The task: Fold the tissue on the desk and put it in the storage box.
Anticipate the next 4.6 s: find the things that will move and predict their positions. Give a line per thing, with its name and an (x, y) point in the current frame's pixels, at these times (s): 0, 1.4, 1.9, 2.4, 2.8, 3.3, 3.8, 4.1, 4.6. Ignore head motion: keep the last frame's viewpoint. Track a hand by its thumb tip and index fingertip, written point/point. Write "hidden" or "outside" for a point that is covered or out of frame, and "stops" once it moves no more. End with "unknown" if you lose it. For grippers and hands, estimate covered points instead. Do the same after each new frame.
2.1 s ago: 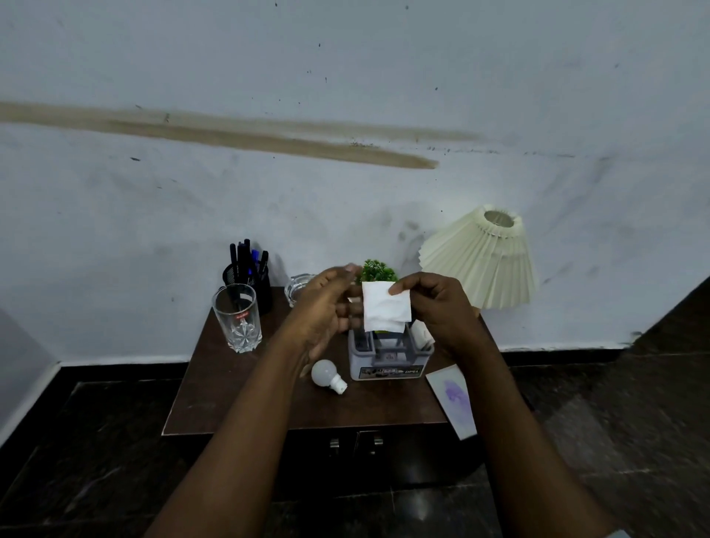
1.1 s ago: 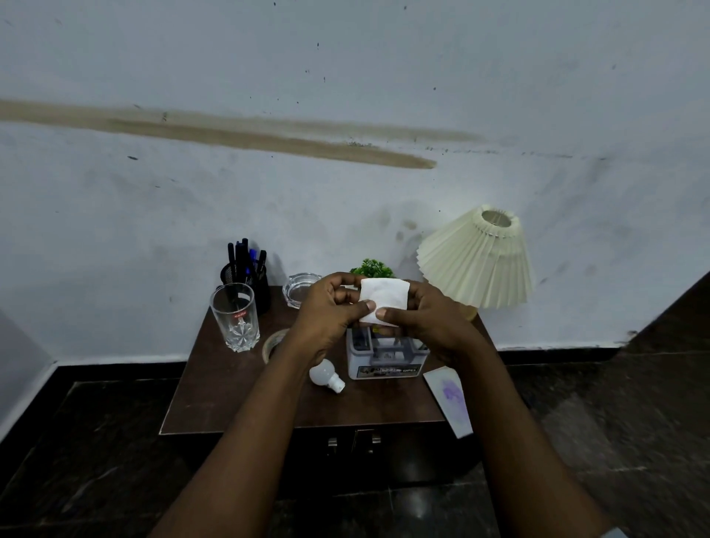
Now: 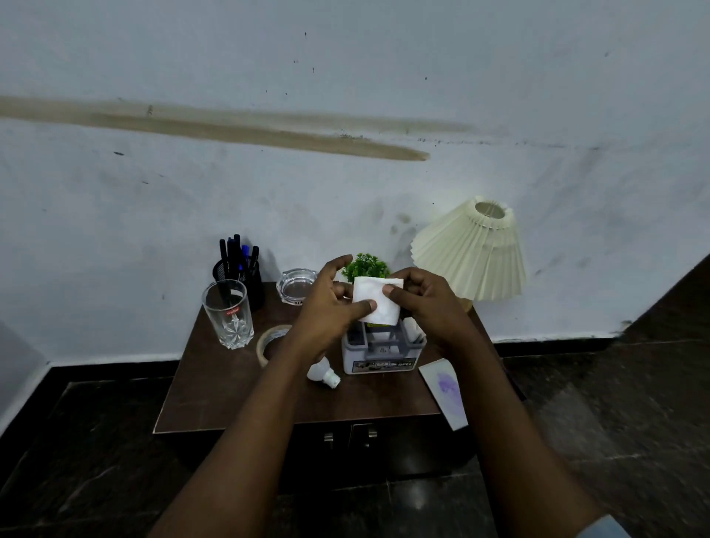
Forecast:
white folded tissue: (377, 301) (380, 315) (368, 290) (361, 300) (381, 305) (373, 308) stops
grey compartment storage box: (383, 347) (383, 347) (383, 347) (383, 347) (383, 347) (383, 347) (381, 340) (378, 341) (366, 342)
left hand: (372, 304)/(351, 256) (372, 327)/(368, 271) (348, 292)/(332, 254) (337, 306)/(343, 290) (344, 304)/(340, 290) (345, 313)/(344, 305) (350, 325)/(347, 312) (342, 334)/(340, 310) (326, 317)/(321, 310)
right hand: (387, 290)/(386, 289) (395, 319)/(387, 312) (373, 288)/(380, 291) (365, 298)/(374, 308) (347, 318)/(358, 323) (410, 293)/(411, 305) (413, 315)/(426, 324) (406, 310)/(417, 322) (395, 312)/(404, 322)

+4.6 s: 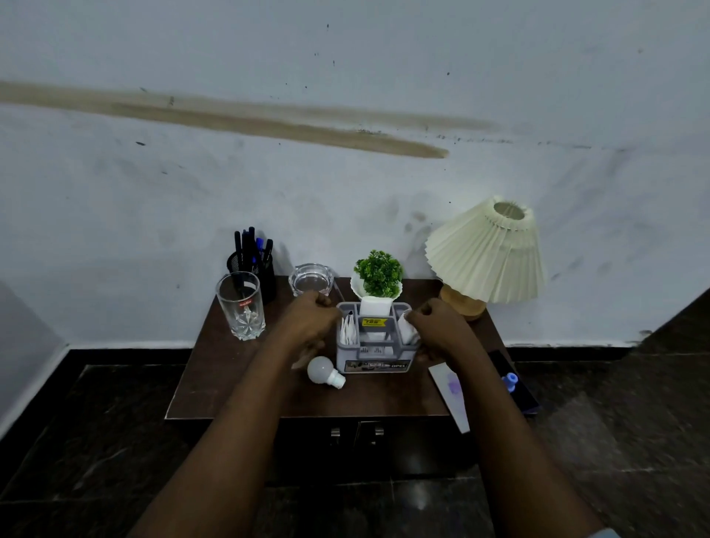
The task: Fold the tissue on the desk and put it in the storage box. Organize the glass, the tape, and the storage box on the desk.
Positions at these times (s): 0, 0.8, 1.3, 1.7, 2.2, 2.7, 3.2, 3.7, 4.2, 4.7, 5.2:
grey compartment storage box: (376, 339) (358, 338) stops
clear drinking glass with red label: (242, 306) (242, 306) (242, 306) (242, 296) (179, 295) (201, 294) (219, 322) (215, 331) (206, 347) (200, 343) (200, 343)
clear glass ashtray: (312, 280) (312, 280) (312, 280) (302, 280) (267, 312) (212, 346) (207, 363) stops
pen with dark cap: hidden (336, 292) (336, 292) (336, 292) (336, 292) (336, 292) (336, 292) (336, 292) (336, 292) (336, 292) (314, 273)
left hand: (337, 312)/(332, 306) (301, 367)/(285, 362) (250, 310)/(236, 329) (269, 313)/(202, 268) (209, 302)/(164, 272) (224, 304)/(184, 267) (235, 334)/(210, 299) (228, 349)/(209, 310) (222, 368)/(212, 320) (261, 282)/(258, 263) (331, 307)/(343, 293)
right hand: (407, 311)/(415, 321) (320, 362)/(321, 349) (312, 307)/(308, 296) (306, 296)/(303, 291) (282, 326)/(269, 321) (224, 352)/(218, 345) (272, 381)/(277, 370) (284, 382)/(280, 387) (290, 394)/(287, 394) (366, 315)/(371, 320) (371, 316)/(372, 314)

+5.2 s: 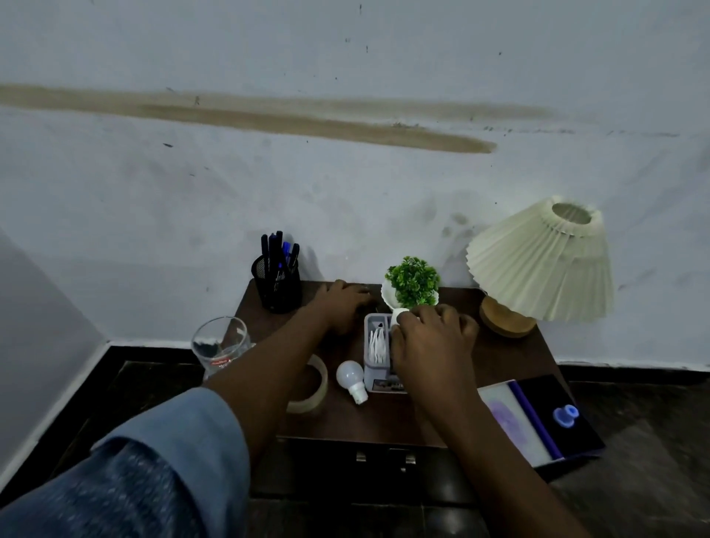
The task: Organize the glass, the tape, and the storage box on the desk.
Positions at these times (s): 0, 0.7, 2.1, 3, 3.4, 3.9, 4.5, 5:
grey compartment storage box: (383, 355) (383, 355) (383, 355) (383, 355) (383, 355) (409, 361) (401, 348) (416, 303)
pen with dark cap: (341, 281) (300, 245) (253, 258) hidden hidden hidden hidden hidden
small green plant in white pot: (412, 285) (412, 285) (387, 294) (363, 285) (366, 279) (368, 281) (344, 285) (334, 283)
left hand: (360, 317)/(373, 301) (298, 246)/(299, 250) (254, 266)/(247, 270) (352, 301)/(348, 286) (349, 298)/(345, 286) (352, 313)/(355, 300) (340, 311)/(335, 310) (337, 307)/(326, 303)
right hand: (404, 333)/(405, 330) (345, 308)/(341, 291) (361, 248)/(365, 230) (354, 290)/(362, 262) (362, 270)/(373, 232) (447, 357)/(466, 340) (416, 356)/(436, 347) (429, 307)/(441, 304)

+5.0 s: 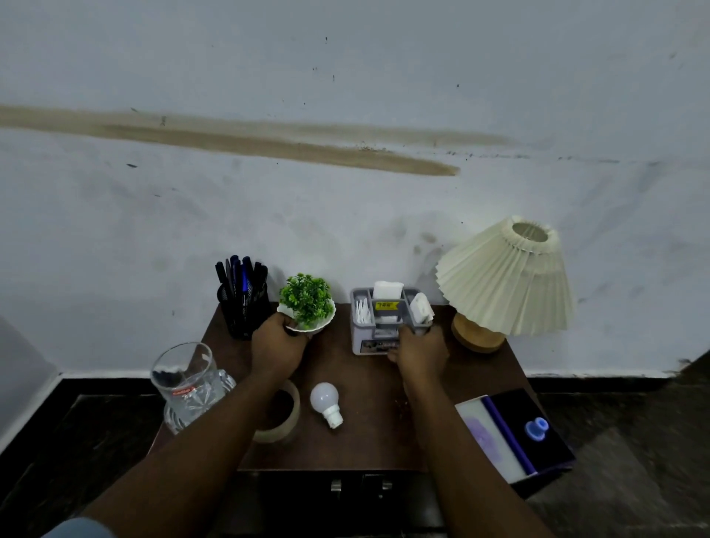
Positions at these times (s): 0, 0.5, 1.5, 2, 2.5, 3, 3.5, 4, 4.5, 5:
purple ink pad with white lid: (511, 436) (511, 436) (511, 436) (511, 436) (511, 436) (509, 438) (451, 421) (452, 412) (433, 406) (429, 404)
small blue stamp: (537, 428) (537, 428) (537, 428) (537, 428) (537, 428) (534, 430) (462, 398) (502, 387) (489, 398) (484, 400)
left hand: (310, 329)/(299, 325) (317, 330)/(301, 324) (322, 321)/(302, 313) (318, 336)/(285, 317) (456, 396)/(426, 370) (507, 479)/(480, 398) (443, 443)/(426, 340) (453, 430)/(458, 391) (451, 424)/(440, 383) (468, 427)/(440, 380)
right hand: (402, 326)/(414, 322) (397, 316)/(406, 310) (394, 318)/(402, 311) (392, 323)/(415, 322) (502, 363)/(499, 369) (532, 430)/(530, 412) (465, 396)/(463, 395) (502, 387)/(503, 384) (489, 395)/(496, 405) (482, 400)/(482, 405)

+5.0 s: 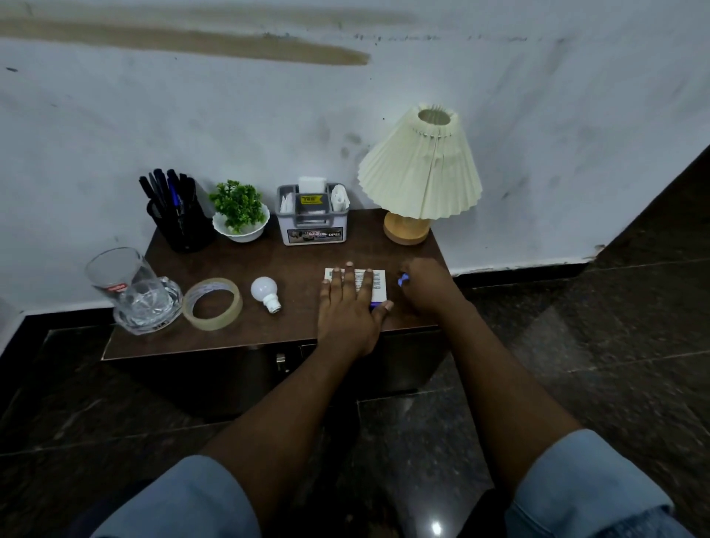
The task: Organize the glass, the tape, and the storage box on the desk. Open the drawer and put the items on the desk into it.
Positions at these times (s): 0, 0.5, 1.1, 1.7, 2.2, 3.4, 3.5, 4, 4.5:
dark wooden cabinet door: (216, 383) (216, 383) (216, 383) (216, 383) (225, 418) (178, 459) (175, 466) (125, 497) (99, 516)
left hand: (387, 300)/(366, 267) (381, 300)/(354, 262) (206, 347)/(224, 306) (212, 392)/(222, 336) (212, 399)/(216, 343) (216, 401)/(211, 349) (206, 397)/(192, 348) (200, 398)/(176, 351) (149, 406)/(109, 365)
right hand: (402, 280)/(402, 284) (405, 281)/(405, 276) (269, 302)/(268, 302) (265, 394)/(276, 376) (268, 404)/(273, 394) (210, 439)/(227, 430) (199, 455)/(217, 449) (123, 514)/(128, 497) (80, 522)/(80, 469)

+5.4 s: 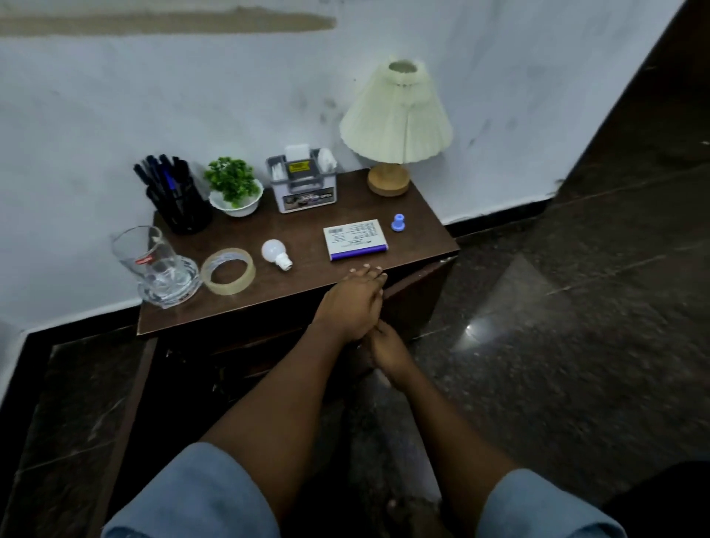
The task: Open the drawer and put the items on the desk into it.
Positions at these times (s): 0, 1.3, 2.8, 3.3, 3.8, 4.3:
clear glass ashtray: (171, 283) (171, 283) (171, 283) (171, 283) (171, 283) (178, 302)
dark wooden cabinet door: (405, 314) (497, 345) (427, 318) stops
left hand: (376, 290)/(383, 269) (466, 334)/(488, 288) (208, 276)/(109, 249) (198, 267)/(118, 240) (198, 274)/(125, 247) (188, 281)/(163, 265)
right hand: (363, 324)/(352, 327) (469, 344)/(513, 305) (228, 294)/(224, 276) (245, 293)/(228, 278) (228, 285)/(216, 264) (174, 322)/(194, 257)

